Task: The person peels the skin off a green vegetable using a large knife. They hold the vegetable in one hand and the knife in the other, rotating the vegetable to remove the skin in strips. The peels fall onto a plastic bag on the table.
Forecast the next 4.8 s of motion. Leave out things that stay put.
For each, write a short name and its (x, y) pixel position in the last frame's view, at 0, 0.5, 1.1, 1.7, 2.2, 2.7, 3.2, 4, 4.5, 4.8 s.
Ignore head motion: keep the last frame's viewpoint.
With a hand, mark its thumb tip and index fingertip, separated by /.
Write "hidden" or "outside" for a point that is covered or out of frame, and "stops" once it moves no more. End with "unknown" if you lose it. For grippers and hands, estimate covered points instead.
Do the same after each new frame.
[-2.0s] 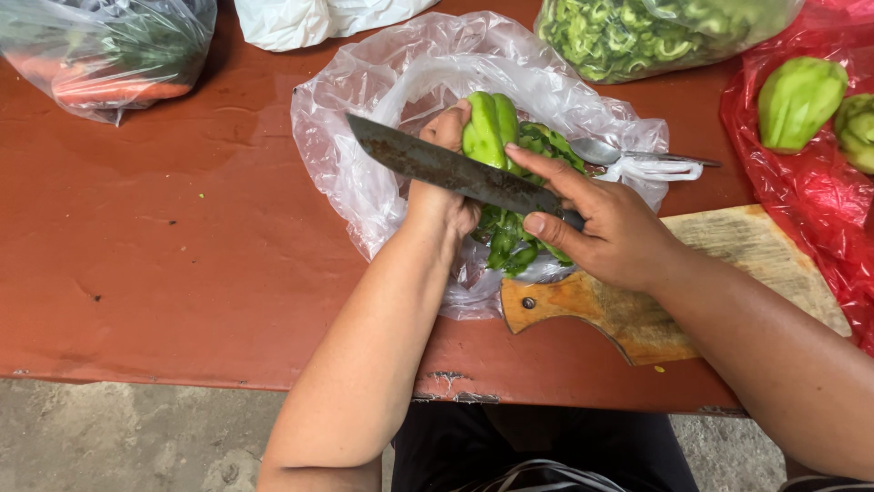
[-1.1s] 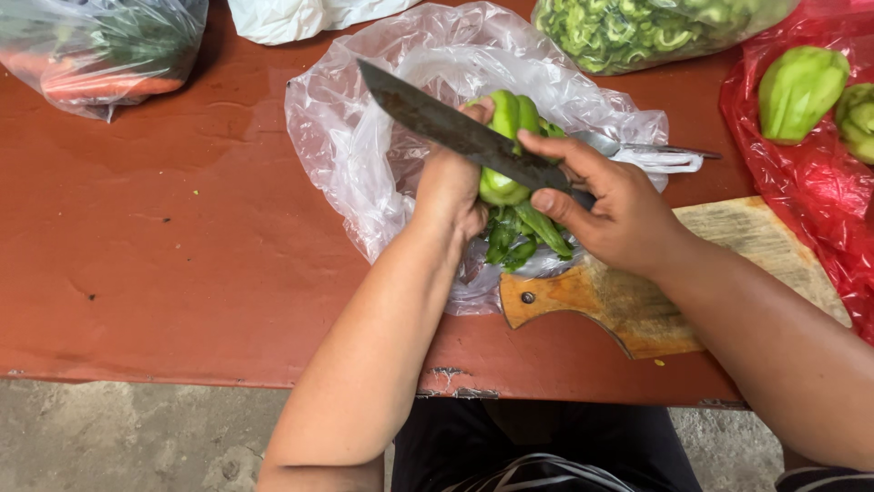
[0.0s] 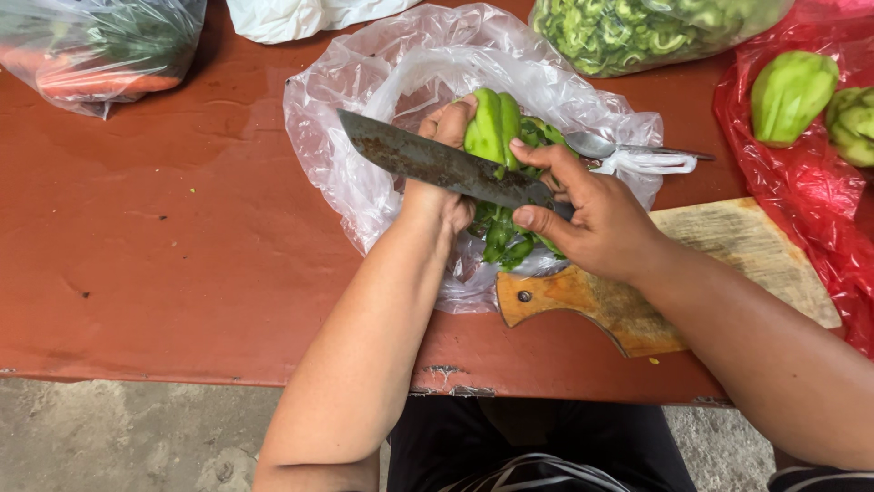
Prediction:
large knife with wooden handle: (462, 172) (473, 130) (485, 97) (477, 137) (510, 83) (459, 168) (456, 171) (456, 165) (456, 159) (458, 156)
green chayote: (493, 139) (488, 145) (464, 140) (465, 143) (460, 125) (473, 128) (476, 131) (481, 133) stops
left hand: (466, 96)/(476, 110) (453, 107)/(468, 105) (437, 91)/(461, 94) (469, 109)/(438, 91) (398, 74)/(445, 76) (435, 86)/(452, 95) (437, 89)/(450, 91) (446, 95)/(454, 97) (454, 90)/(460, 95) (454, 89)/(460, 89)
right hand: (516, 218)/(517, 154) (536, 192)/(540, 124) (538, 174)/(534, 139) (531, 215)/(526, 118) (560, 166)/(545, 107) (520, 215)/(507, 144) (518, 216)/(503, 146) (516, 214)/(508, 155) (517, 205)/(512, 133) (521, 206)/(517, 136)

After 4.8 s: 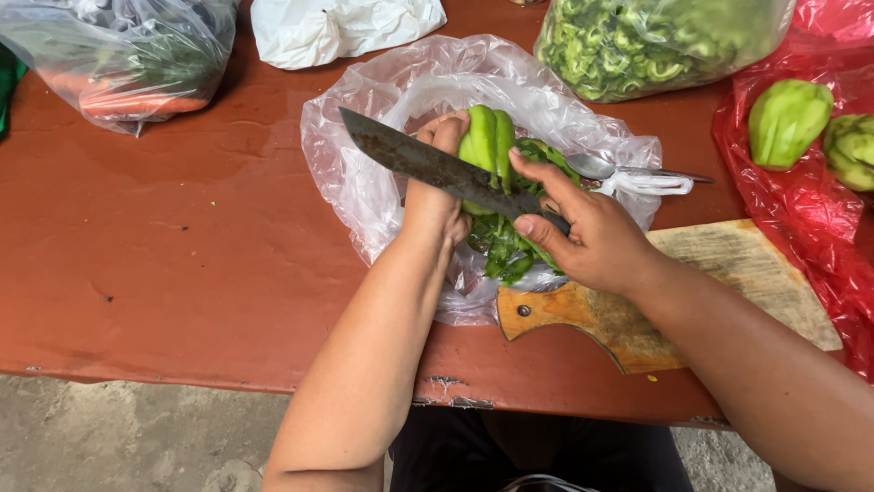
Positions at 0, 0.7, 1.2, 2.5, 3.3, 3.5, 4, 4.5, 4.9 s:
large knife with wooden handle: (459, 178) (465, 167) (468, 164) (473, 162) (479, 146) (481, 141) (478, 137) (470, 132) (477, 116)
green chayote: (485, 154) (487, 160) (486, 163) (490, 170) (487, 171) (487, 172) (480, 176) stops
left hand: (457, 116)/(463, 115) (461, 117)/(468, 118) (462, 118)/(467, 114) (470, 128)/(471, 120) (479, 127)/(481, 115) (478, 129)/(482, 114) (476, 132)/(482, 112) (472, 157)/(481, 114) (483, 165)/(485, 115)
right hand: (517, 225)/(514, 159) (520, 214)/(513, 160) (523, 214)/(519, 145) (526, 209)/(528, 136) (530, 194)/(524, 133) (530, 192)/(526, 137) (535, 192)/(522, 138) (538, 193)/(520, 144) (543, 185)/(518, 148)

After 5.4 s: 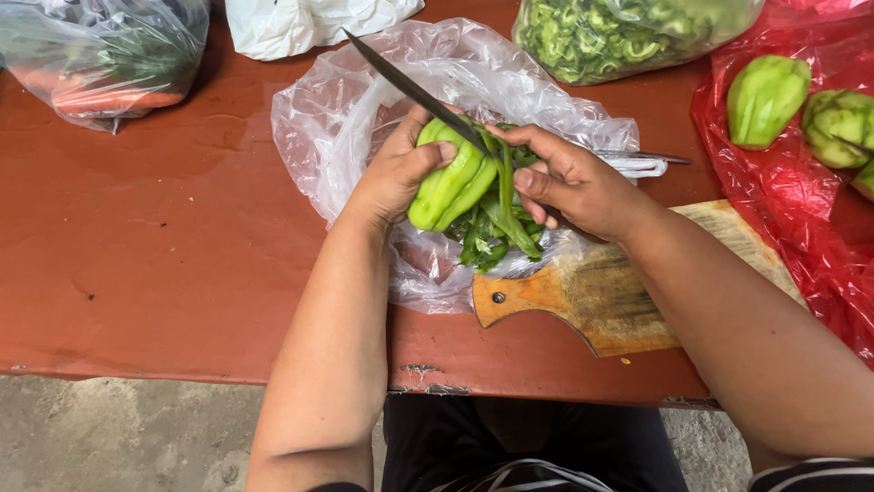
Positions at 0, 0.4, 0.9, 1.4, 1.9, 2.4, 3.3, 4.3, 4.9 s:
large knife with wooden handle: (445, 113) (480, 92) (510, 93) (505, 84) (499, 116) (502, 119) (507, 113) (497, 116) (500, 115)
green chayote: (452, 174) (458, 171) (436, 139) (441, 136) (449, 140) (448, 140) (458, 145) stops
left hand: (447, 150)/(456, 113) (458, 157)/(462, 117) (416, 116)/(417, 81) (416, 103)/(429, 89) (438, 135)/(420, 88) (439, 140)/(416, 92) (465, 148)/(433, 96) (465, 144)/(424, 98) (472, 141)/(429, 100)
right hand: (515, 174)/(488, 138) (527, 151)/(505, 117) (540, 145)/(536, 83) (536, 157)/(521, 102) (543, 160)/(498, 129) (546, 160)/(496, 128) (548, 152)/(505, 131) (527, 166)/(503, 117) (532, 158)/(500, 135)

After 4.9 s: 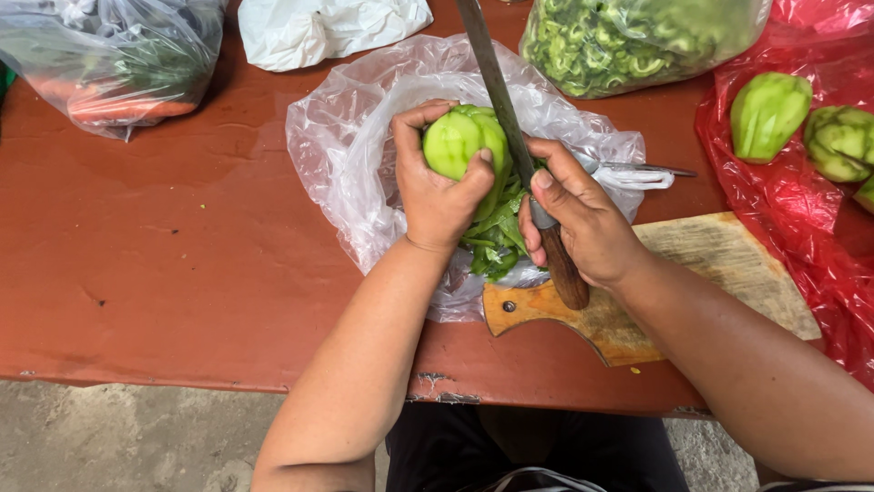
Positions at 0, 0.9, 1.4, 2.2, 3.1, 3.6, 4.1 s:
large knife with wooden handle: (511, 130) (503, 148) (496, 156) (499, 145) (474, 141) (474, 151) (487, 136)
green chayote: (467, 154) (456, 149) (448, 151) (461, 159) (453, 148) (450, 149) (457, 148)
left hand: (483, 154)/(441, 115) (421, 129)/(421, 121) (416, 132)/(413, 116) (435, 136)/(426, 122) (425, 140)/(405, 123) (427, 141)/(402, 127) (451, 139)/(411, 125)
right hand: (542, 171)/(510, 148) (541, 182)/(513, 144) (535, 188)/(506, 155) (539, 181)/(512, 145) (516, 213)/(503, 158) (513, 212)/(500, 159) (523, 193)/(504, 154)

